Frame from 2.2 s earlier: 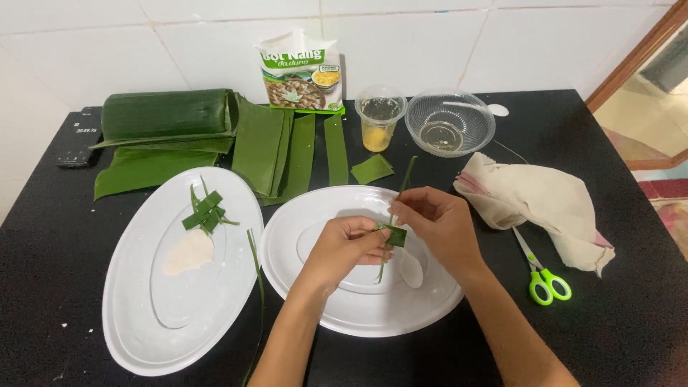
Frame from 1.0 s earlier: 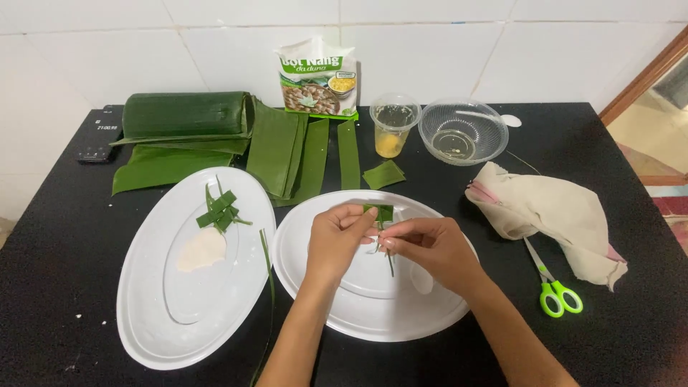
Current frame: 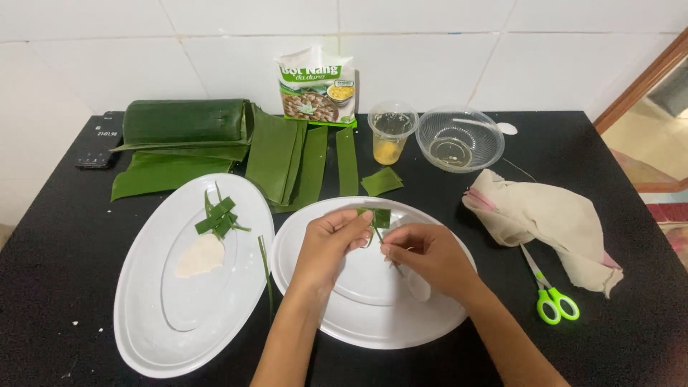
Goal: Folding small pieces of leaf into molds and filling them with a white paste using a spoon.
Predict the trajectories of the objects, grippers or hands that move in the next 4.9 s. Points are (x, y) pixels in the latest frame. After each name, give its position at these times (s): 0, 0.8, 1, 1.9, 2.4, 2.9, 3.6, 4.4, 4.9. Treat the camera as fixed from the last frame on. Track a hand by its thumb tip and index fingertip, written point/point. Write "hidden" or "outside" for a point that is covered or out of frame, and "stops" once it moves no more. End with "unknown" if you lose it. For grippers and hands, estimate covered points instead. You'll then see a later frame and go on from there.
small folded leaf packet with strip tie: (376, 217) (391, 244) (391, 246) (389, 257) (390, 259) (386, 261) (389, 240) (379, 262) (379, 266)
left hand: (372, 218)/(374, 219) (389, 246)/(385, 245) (387, 250)/(382, 250) (389, 264)/(385, 260) (389, 266)/(384, 261) (389, 268)/(381, 265) (379, 261)/(383, 262) (378, 249)/(380, 251) (378, 256)/(377, 252)
right hand: (383, 252)/(378, 243) (402, 228)/(389, 224) (398, 231)/(387, 224) (388, 241)/(398, 201) (389, 246)/(385, 240) (384, 252)/(381, 246) (394, 237)/(397, 233) (384, 256)/(385, 253) (384, 260)/(382, 258)

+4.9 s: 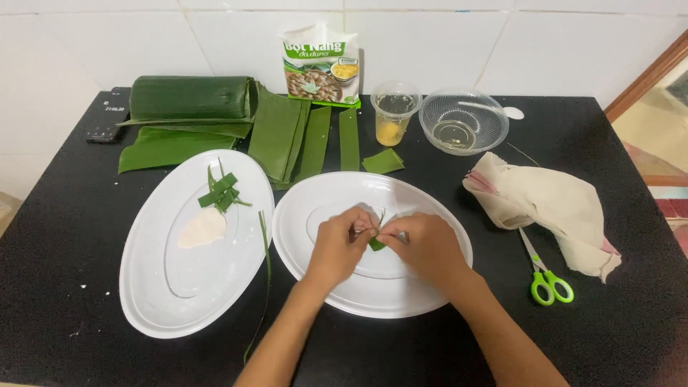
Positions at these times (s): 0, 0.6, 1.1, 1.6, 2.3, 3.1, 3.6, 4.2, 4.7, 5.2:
small folded leaf packet with strip tie: (376, 243) (376, 242) (377, 242) (375, 244) (378, 241) (365, 219) (365, 215) (364, 216) (359, 219) (368, 217)
left hand: (375, 233)/(375, 229) (377, 235)/(374, 225) (377, 229)/(373, 224) (377, 231)/(375, 228) (374, 242)/(369, 243) (348, 216)/(354, 219) (347, 212)/(347, 218) (345, 213)/(343, 218) (353, 215)/(343, 210) (361, 216)/(351, 210)
right hand: (381, 237)/(379, 235) (380, 232)/(379, 225) (381, 236)/(375, 234) (380, 238)/(381, 230) (387, 230)/(376, 223) (386, 217)/(385, 221) (395, 225)/(368, 218) (391, 227)/(365, 221) (392, 225)/(366, 218) (373, 223)/(373, 231)

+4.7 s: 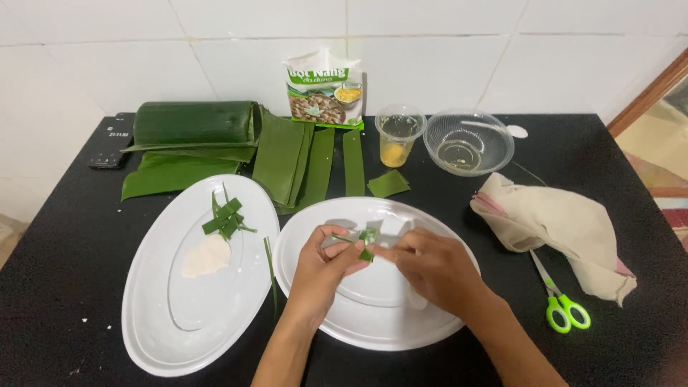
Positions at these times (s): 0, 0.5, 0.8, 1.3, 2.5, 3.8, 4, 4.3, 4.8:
small folded leaf packet with strip tie: (367, 246) (375, 243) (377, 242) (376, 243) (377, 243) (216, 222) (221, 223) (216, 218) hidden
left hand: (361, 243)/(350, 237) (369, 243)/(359, 237) (370, 244)/(352, 235) (369, 247)/(346, 242) (370, 248)/(341, 238) (186, 232)/(212, 212) (194, 238)/(217, 218) (193, 242)/(210, 230) (201, 247)/(208, 231)
right hand: (401, 251)/(373, 245) (381, 249)/(381, 257) (383, 248)/(381, 257) (384, 249)/(382, 255) (383, 249)/(381, 255) (386, 252)/(383, 255) (387, 251)/(384, 253) (394, 242)/(391, 244) (405, 196)/(401, 187)

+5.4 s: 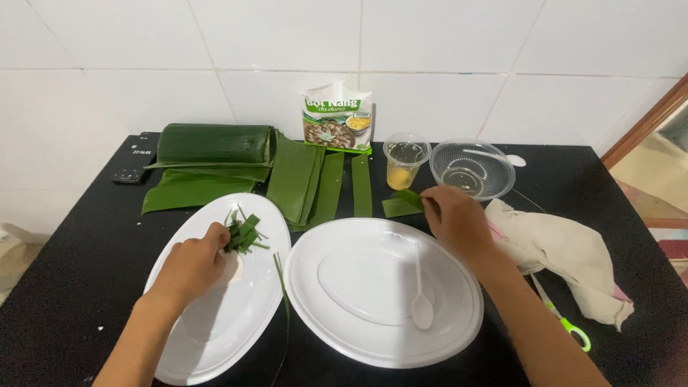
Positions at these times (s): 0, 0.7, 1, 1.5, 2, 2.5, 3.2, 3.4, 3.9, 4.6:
small flat banana leaf square: (410, 199) (407, 251) (419, 257) (418, 264) (404, 264) (372, 260) (374, 252) (374, 258) (379, 268) (379, 271)
white plastic spoon: (420, 292) (420, 292) (420, 292) (420, 292) (420, 292) (452, 231) (484, 167) (484, 168) (420, 245) (405, 262)
left hand: (213, 259)/(220, 246) (224, 248)/(226, 225) (226, 239)/(226, 225) (225, 249)/(229, 226) (392, 265)/(387, 240) (355, 260)/(348, 270) (357, 245)/(358, 259) (359, 253)/(359, 261) (365, 269)/(360, 260) (365, 271)/(362, 264)
right hand: (424, 203)/(421, 200) (430, 256)/(421, 244) (423, 256)/(421, 241) (419, 262)/(419, 239) (403, 262)/(406, 243) (410, 278)/(415, 258) (490, 171)/(484, 169) (489, 171)/(483, 170) (436, 247)/(433, 243) (418, 259)/(415, 256)

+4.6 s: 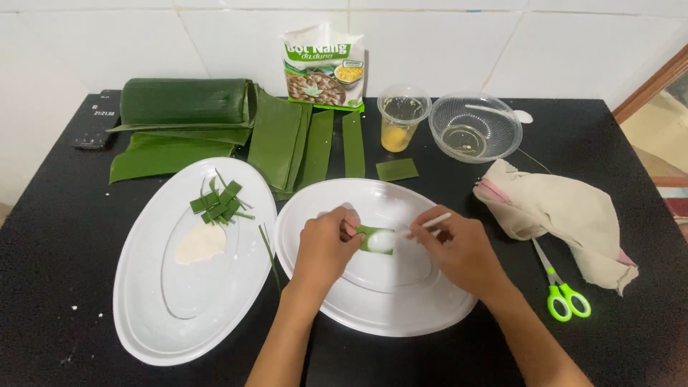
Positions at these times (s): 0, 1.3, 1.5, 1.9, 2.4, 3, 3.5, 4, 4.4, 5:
small flat banana leaf square: (375, 240) (375, 242) (377, 243) (390, 239) stops
white plastic spoon: (404, 232) (411, 225) (416, 220) (363, 219) (197, 246) (170, 250) (173, 250) (202, 244) (206, 237) (414, 203)
small pinch of white dough: hidden hidden hidden hidden hidden hidden hidden hidden (187, 254) (289, 228)
left hand: (360, 240)/(357, 232) (358, 241)/(357, 231) (360, 241)/(357, 232) (256, 247)/(258, 243) (188, 281)/(173, 258) (188, 271)/(172, 253) (189, 272)/(177, 256) (190, 270)/(176, 256) (192, 265)/(180, 255) (295, 230)/(293, 226)
right hand: (417, 226)/(413, 223) (418, 219)/(420, 219) (420, 215)/(425, 220) (367, 223)/(361, 214) (194, 246)/(193, 242) (177, 255)/(179, 253) (180, 262)/(178, 257) (200, 250)/(198, 247) (205, 240)/(199, 239) (425, 205)/(427, 201)

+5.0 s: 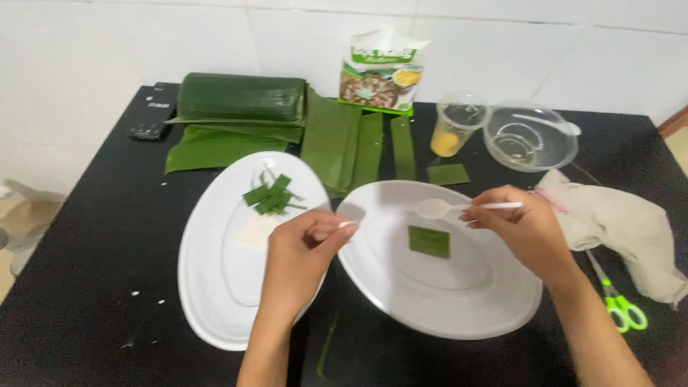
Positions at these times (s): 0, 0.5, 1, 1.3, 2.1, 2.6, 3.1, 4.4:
small pinch of white dough: (347, 225) (415, 193) (461, 220) (463, 222) (449, 200) (464, 224) (461, 230) hidden
left hand: (353, 227)/(349, 223) (421, 196)/(419, 179) (463, 225)/(448, 197) (468, 227)/(455, 201) (459, 209)/(448, 197) (471, 227)/(449, 200) (471, 237)/(447, 202) (477, 241)/(448, 194)
right hand: (471, 210)/(473, 206) (471, 224)/(466, 216) (459, 227)/(455, 212) (463, 227)/(459, 218) (459, 219)/(449, 205) (461, 228)/(456, 214) (458, 234)/(454, 225) (456, 235)/(451, 226)

